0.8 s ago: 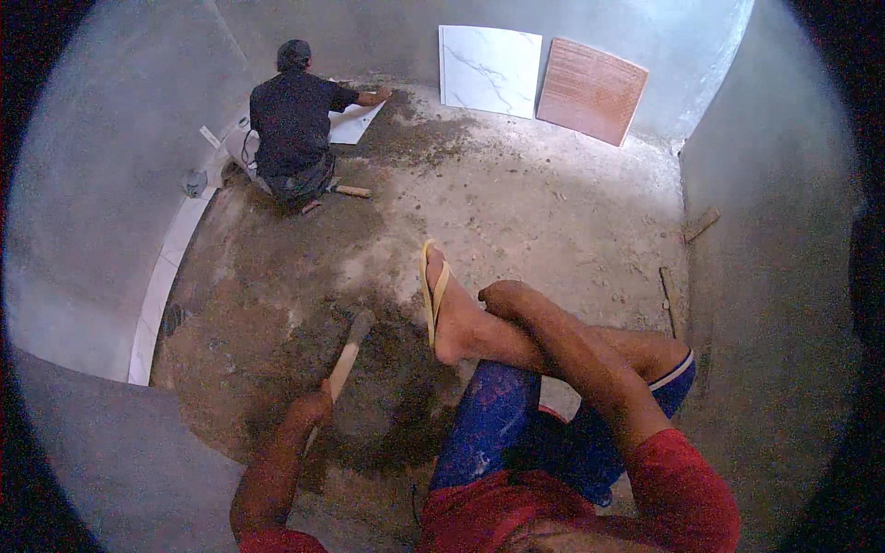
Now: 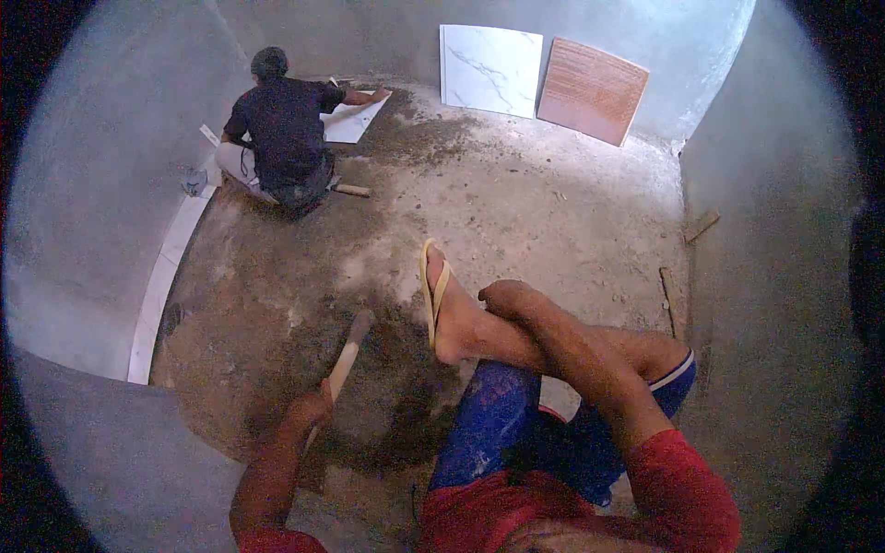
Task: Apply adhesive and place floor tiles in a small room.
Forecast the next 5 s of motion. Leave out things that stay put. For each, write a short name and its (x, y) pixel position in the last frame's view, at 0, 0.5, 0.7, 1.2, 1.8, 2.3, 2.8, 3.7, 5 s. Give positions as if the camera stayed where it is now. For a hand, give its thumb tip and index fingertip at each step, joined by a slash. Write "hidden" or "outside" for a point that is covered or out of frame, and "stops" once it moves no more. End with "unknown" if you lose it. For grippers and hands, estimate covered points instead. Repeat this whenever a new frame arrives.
shovel with wooden handle: (342, 371) (337, 371) (338, 370) (338, 370) (338, 374) (337, 377) (326, 390) (339, 390) (351, 370)
left hand: (326, 382)/(320, 405) (326, 382)/(319, 399) (328, 383)/(320, 398) (329, 386)/(320, 395) (348, 370)/(336, 365) (333, 418)/(323, 381) (303, 472)/(279, 431) (330, 444)/(303, 422) (357, 404)/(340, 380)

